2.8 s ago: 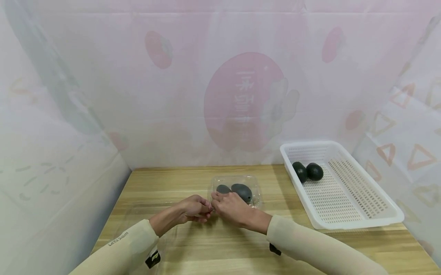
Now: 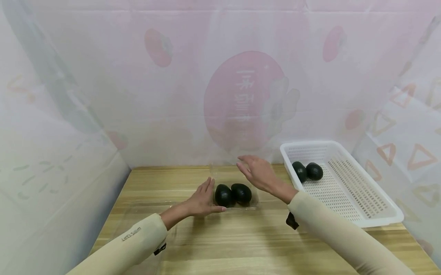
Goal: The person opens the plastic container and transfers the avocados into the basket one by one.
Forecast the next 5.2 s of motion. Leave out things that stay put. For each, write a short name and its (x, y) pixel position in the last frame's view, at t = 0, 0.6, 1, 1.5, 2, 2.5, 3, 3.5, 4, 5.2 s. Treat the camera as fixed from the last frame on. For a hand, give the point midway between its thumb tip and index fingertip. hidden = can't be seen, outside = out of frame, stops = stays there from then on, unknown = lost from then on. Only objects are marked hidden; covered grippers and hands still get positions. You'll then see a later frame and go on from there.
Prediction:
dark green avocado: (241, 193) (241, 193) (241, 193) (241, 193) (243, 199) (244, 202) stops
dark green avocado: (223, 195) (223, 195) (223, 195) (223, 195) (225, 201) (225, 204) stops
left hand: (214, 192) (215, 192) (214, 192) (215, 193) (216, 198) stops
right hand: (231, 161) (239, 150) (242, 146) (244, 154) (246, 157) (246, 168) (248, 171) (248, 174) (243, 164) (231, 186)

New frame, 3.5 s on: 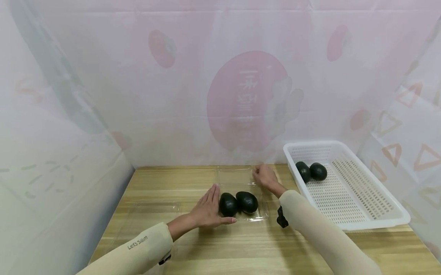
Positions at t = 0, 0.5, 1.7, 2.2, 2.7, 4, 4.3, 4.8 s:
right hand: (251, 174) (246, 164) (234, 186) (237, 199) (238, 201) (238, 207) (238, 207) (237, 202)

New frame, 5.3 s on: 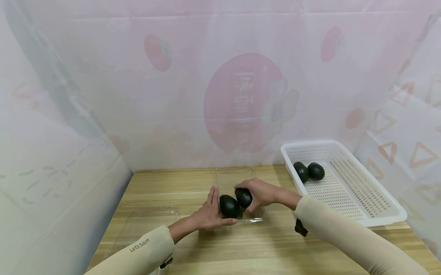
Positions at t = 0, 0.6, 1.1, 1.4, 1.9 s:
dark green avocado: (244, 197) (243, 191) (247, 184) (251, 179) (262, 172)
right hand: (235, 199) (231, 192) (234, 184) (238, 180) (249, 171)

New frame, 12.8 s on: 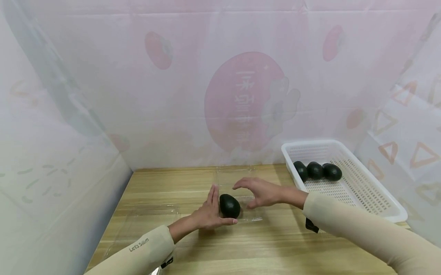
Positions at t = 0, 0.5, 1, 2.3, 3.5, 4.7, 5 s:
right hand: (234, 197) (227, 202) (222, 203) (228, 204) (225, 208) (225, 207) (226, 203)

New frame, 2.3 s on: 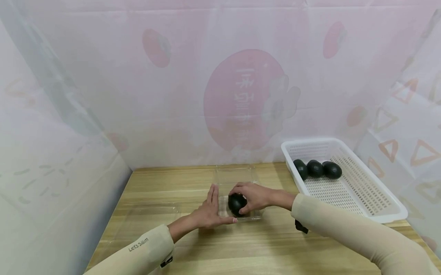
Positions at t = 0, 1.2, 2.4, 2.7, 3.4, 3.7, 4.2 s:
dark green avocado: (238, 204) (234, 205) (235, 203) (236, 199) (239, 190) (243, 187) (252, 178)
right hand: (228, 203) (225, 207) (225, 206) (226, 202) (230, 193) (232, 191) (240, 182)

